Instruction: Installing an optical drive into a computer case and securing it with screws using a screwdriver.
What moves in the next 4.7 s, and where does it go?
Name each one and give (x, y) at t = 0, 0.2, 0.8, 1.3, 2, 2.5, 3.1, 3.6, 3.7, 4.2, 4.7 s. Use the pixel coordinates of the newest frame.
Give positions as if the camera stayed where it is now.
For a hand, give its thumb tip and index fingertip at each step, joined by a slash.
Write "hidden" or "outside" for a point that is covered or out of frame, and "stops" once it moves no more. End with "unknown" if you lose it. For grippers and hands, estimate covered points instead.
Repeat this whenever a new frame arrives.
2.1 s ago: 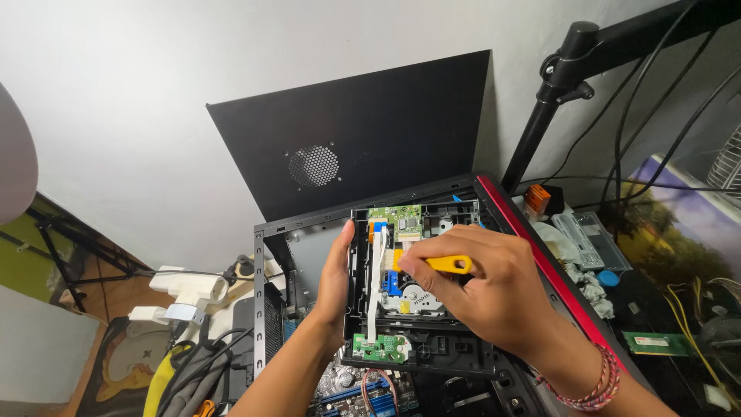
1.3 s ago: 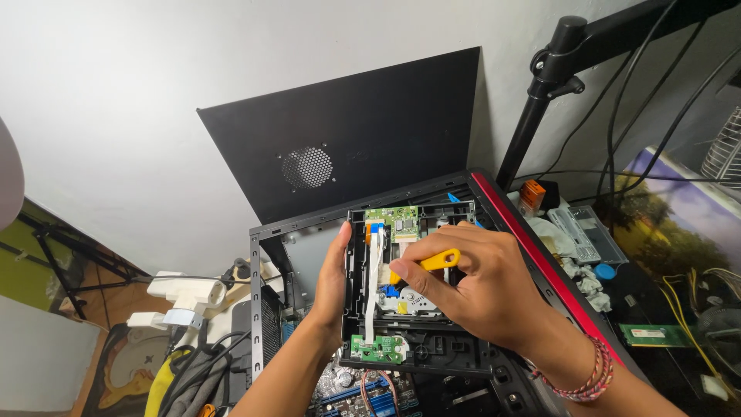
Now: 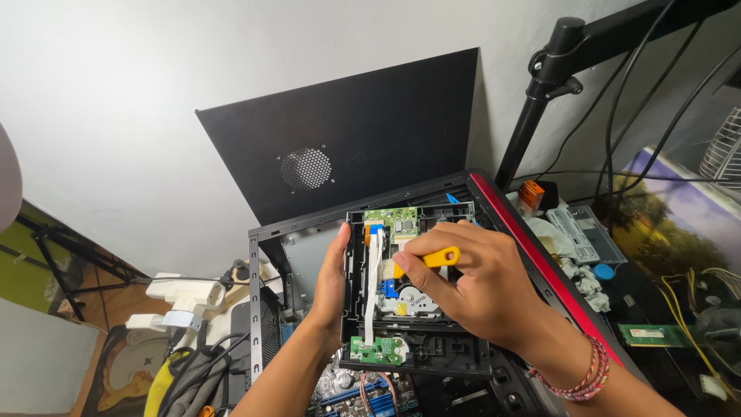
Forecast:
open optical drive: (412, 292) (412, 292) (412, 294) (414, 294) (413, 293) (414, 293) (415, 293) (390, 272) (385, 266) (369, 249) (369, 251)
yellow-handled brush: (424, 262) (423, 260) (423, 258) (424, 257) (428, 257) (426, 262) (431, 257) (524, 180) (527, 162) (466, 194) (454, 204)
left hand: (345, 226)/(390, 240) (345, 226)/(391, 240) (345, 227)/(391, 241) (347, 227)/(389, 241) (345, 225)/(390, 240) (348, 227)/(392, 240) (345, 227)/(391, 238) (323, 220)/(367, 226) (317, 217)/(360, 225) (296, 211)/(310, 205) (296, 211)/(322, 201)
right hand: (400, 263)/(411, 259) (400, 262)/(408, 257) (402, 259)/(410, 254) (402, 259)/(410, 255) (404, 256)/(415, 251) (400, 263)/(409, 259) (407, 254)/(419, 254) (506, 164)/(502, 182) (508, 155)/(500, 181) (472, 202)/(473, 199) (461, 216)/(460, 201)

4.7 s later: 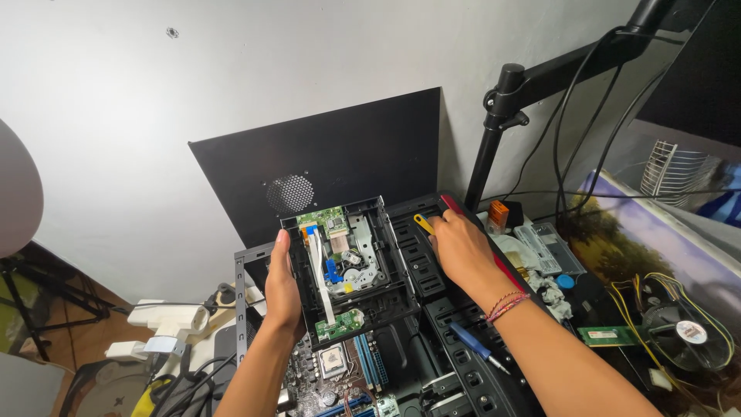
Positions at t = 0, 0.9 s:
open optical drive: (348, 271) (323, 251)
left hand: (280, 235)/(304, 226) (247, 236)/(288, 223)

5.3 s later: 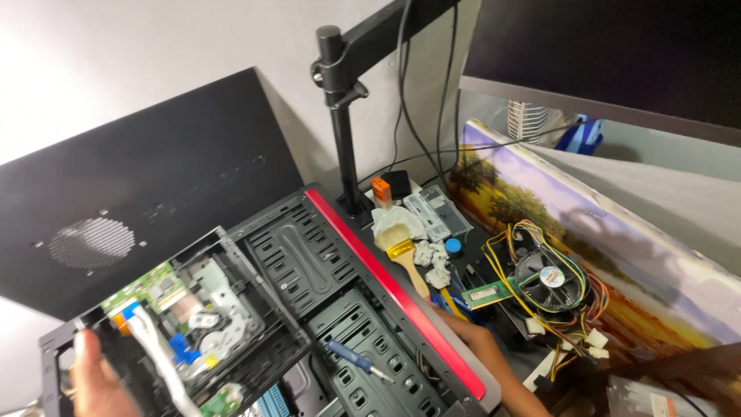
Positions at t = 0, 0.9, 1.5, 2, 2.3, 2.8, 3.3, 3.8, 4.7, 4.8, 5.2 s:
open optical drive: hidden (214, 330) (293, 348) (329, 359) (349, 359) (356, 375) (357, 377) (364, 382) stops
blue-handled screwdriver: (359, 361) (340, 341) (324, 224) (333, 241) (340, 242) (342, 254) (346, 258) (344, 263) (347, 263) (347, 261) (321, 249)
right hand: (438, 345)/(429, 313) (352, 351)/(357, 331) (320, 247)/(308, 253) (322, 272)/(325, 269) (329, 271)/(334, 270) (333, 285)/(339, 279) (333, 291)/(338, 281) (336, 293)/(344, 287) (336, 296)/(342, 290) (337, 293)/(342, 288) (322, 283)/(305, 270)

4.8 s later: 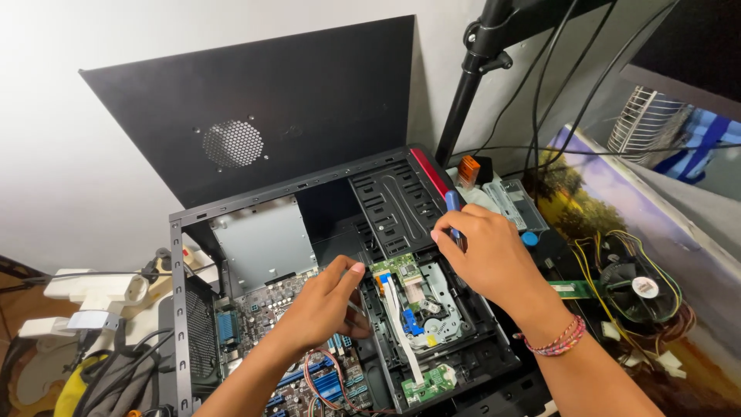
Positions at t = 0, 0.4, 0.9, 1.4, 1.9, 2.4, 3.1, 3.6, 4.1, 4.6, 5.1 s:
open optical drive: (438, 327) (444, 347) stops
blue-handled screwdriver: (454, 208) (442, 188) (440, 195) (449, 190) (451, 193) (452, 193) (452, 194) (453, 194) (463, 187) (472, 180) (463, 184)
grey metal drive cover plate: (263, 243) (263, 243) (263, 243) (246, 235) (242, 267) (241, 284) (253, 278) (252, 293) hidden hidden (403, 291)
left hand: (359, 266)/(364, 280) (305, 224)/(309, 226) (297, 232)/(316, 201) (301, 235)/(305, 230) (308, 239)/(305, 248) (309, 244)/(307, 248) (243, 256)/(253, 232) (267, 248)/(269, 238) (292, 229)/(291, 217) (312, 228)/(319, 214) (374, 282)/(384, 266)
right hand: (436, 235)/(440, 233) (435, 219)/(421, 204) (437, 224)/(424, 214) (444, 218)/(432, 211) (444, 219)/(433, 214) (447, 219)/(436, 215) (447, 220)/(436, 216) (447, 218)/(437, 213) (453, 211)/(442, 201) (458, 203)/(448, 193) (469, 200)/(453, 217)

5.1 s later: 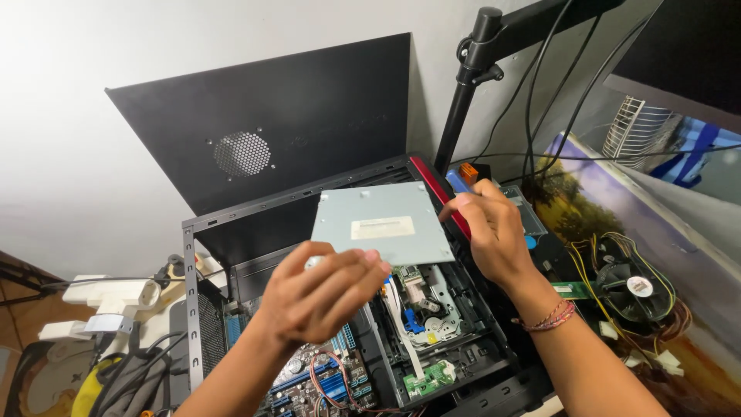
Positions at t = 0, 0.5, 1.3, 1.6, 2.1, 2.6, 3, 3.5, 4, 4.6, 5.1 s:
blue-handled screwdriver: (459, 185) (462, 174) (455, 169) (458, 169) (455, 172) (474, 193) (485, 214) (480, 218) stops
grey metal drive cover plate: (380, 226) (415, 234) (432, 248) (431, 248) (430, 251) (428, 265) (434, 296) (430, 300) stops
left hand: (374, 275)/(384, 259) (409, 309)/(422, 294) (391, 339)/(365, 186) (394, 348)/(366, 185) (396, 343)/(369, 187) (405, 353)/(390, 207) (412, 386)/(405, 243) (405, 392)/(409, 251) (403, 394)/(409, 252) (407, 399)/(408, 250) (405, 403)/(404, 249)
right hand: (464, 200)/(450, 217) (458, 199)/(447, 206) (464, 196)/(449, 200) (464, 197)/(451, 199) (460, 199)/(444, 199) (444, 217)/(443, 190) (449, 244)/(451, 215) (443, 249)/(450, 221) stops

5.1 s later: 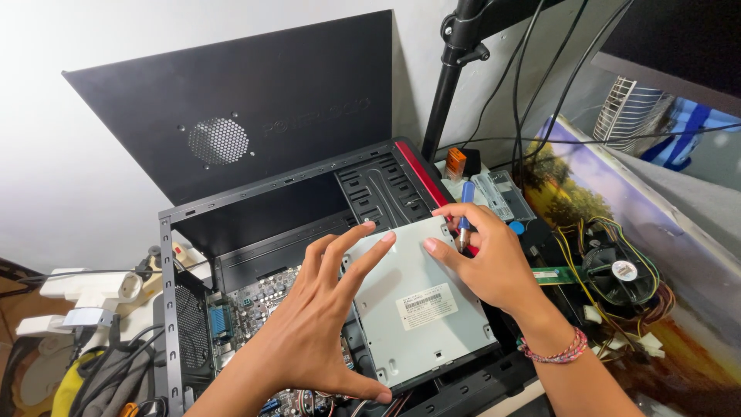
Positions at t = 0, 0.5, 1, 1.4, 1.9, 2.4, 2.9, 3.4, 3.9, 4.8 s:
blue-handled screwdriver: (465, 208) (463, 208) (460, 208) (456, 207) (452, 206) (453, 206) (457, 207) (456, 210) (453, 209) (448, 211)
left hand: (391, 399)/(389, 240) (391, 400)/(385, 237) (401, 402)/(389, 242) (406, 391)/(394, 247) (410, 386)/(396, 245) (406, 382)/(393, 241) (406, 388)/(396, 244) (410, 404)/(400, 248) (410, 401)/(399, 250) (332, 246)/(325, 212)
right hand: (428, 244)/(437, 216) (426, 246)/(435, 219) (422, 249)/(432, 222) (420, 249)/(429, 221) (420, 251)/(428, 222) (419, 248)/(429, 222) (423, 246)/(432, 222) (423, 248)/(428, 224) stops

